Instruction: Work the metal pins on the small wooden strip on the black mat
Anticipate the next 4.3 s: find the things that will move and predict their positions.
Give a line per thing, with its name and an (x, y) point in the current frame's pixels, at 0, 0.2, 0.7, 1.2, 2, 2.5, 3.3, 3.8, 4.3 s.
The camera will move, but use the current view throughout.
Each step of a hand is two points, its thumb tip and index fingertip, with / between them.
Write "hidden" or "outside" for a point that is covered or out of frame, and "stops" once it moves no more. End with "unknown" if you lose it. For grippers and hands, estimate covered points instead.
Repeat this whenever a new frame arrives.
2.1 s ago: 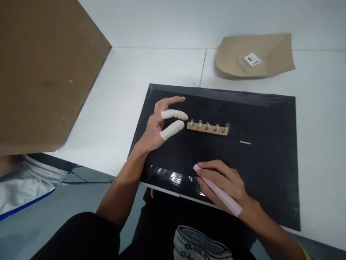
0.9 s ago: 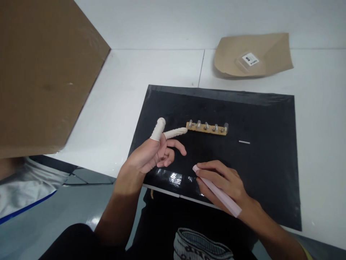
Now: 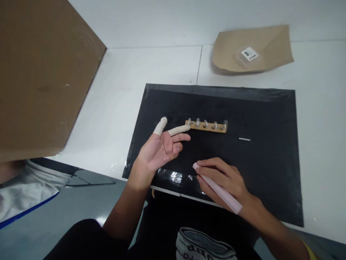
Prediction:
pink pen-shaped nail tool: (218, 188) (218, 188) (218, 189) (217, 188) (216, 187) (216, 186) (214, 188) (211, 188) (209, 192)
metal pin with clear nail tip: (198, 122) (198, 122) (198, 122) (198, 122) (198, 122) (198, 122) (196, 123) (196, 123) (195, 132)
left hand: (165, 120)/(190, 127) (167, 121)/(191, 127) (181, 130)/(179, 122) (188, 131)/(193, 115) (192, 133)/(196, 117) (193, 132)/(196, 117) (196, 130)/(196, 122) (195, 127)/(194, 124) (194, 130)/(192, 130)

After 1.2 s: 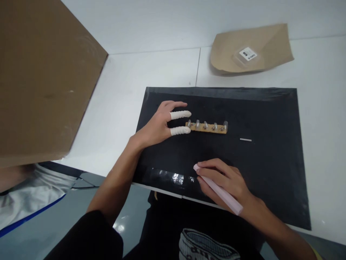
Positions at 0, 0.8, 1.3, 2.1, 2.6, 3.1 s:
pink pen-shaped nail tool: (218, 190) (218, 189) (217, 188) (215, 189) (212, 190) (211, 193)
metal pin with clear nail tip: (197, 123) (197, 123) (197, 123) (196, 125) (196, 124) (196, 134)
left hand: (189, 133)/(193, 117) (193, 135)/(196, 118) (193, 134)/(196, 119) (196, 131)/(196, 124) (196, 128)/(194, 125) (194, 132)/(193, 132)

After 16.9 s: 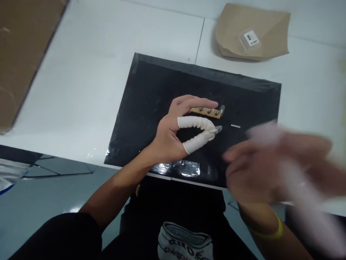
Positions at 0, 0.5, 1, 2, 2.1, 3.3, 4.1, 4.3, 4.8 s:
pink pen-shaped nail tool: (297, 189) (247, 207) (250, 182) (253, 149) (253, 149) (243, 146) (238, 145) stops
metal pin with clear nail tip: (216, 130) (211, 125) (205, 114) (197, 106) (196, 107) (196, 107) (194, 103) stops
left hand: (213, 132)/(214, 133) (209, 127)/(210, 128) (203, 118)/(204, 118) (192, 106)/(194, 102) (192, 106)/(194, 102) (191, 106)/(193, 106) (190, 105)/(191, 105) (189, 104)/(192, 101) (194, 113)/(195, 89)
right hand: (202, 176)/(208, 157) (235, 175)/(225, 155) unknown

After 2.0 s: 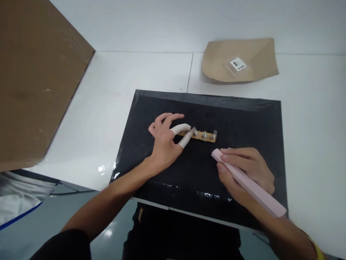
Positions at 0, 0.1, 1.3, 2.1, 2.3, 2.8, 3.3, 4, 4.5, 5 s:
pink pen-shaped nail tool: (248, 183) (247, 183) (237, 178) (233, 177) (233, 177) (232, 175) (230, 177) (228, 177) stops
left hand: (188, 131)/(189, 128) (188, 131)/(188, 128) (186, 132)/(187, 132) (184, 131)/(185, 131) (184, 130)/(186, 129) (189, 138)/(187, 119) (183, 137)/(185, 123) (187, 141)/(188, 127) (186, 136)/(189, 128) (188, 137)/(191, 127)
right hand: (217, 161)/(220, 160) (216, 160)/(218, 160) (213, 159)/(213, 158) (211, 161)/(210, 157) (211, 161)/(210, 157) (211, 160)/(210, 156) (210, 162)/(209, 158) stops

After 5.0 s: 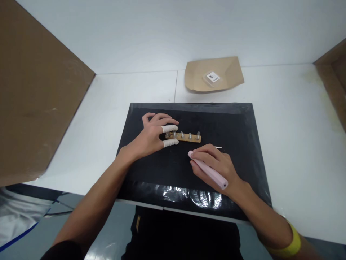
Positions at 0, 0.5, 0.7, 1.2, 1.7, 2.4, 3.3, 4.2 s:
left hand: (177, 140)/(179, 131) (178, 143)/(182, 128) (176, 146)/(178, 125) (173, 144)/(173, 131) (175, 139)/(175, 136) (176, 140)/(176, 134) (173, 144)/(171, 131) (172, 144)/(172, 130)

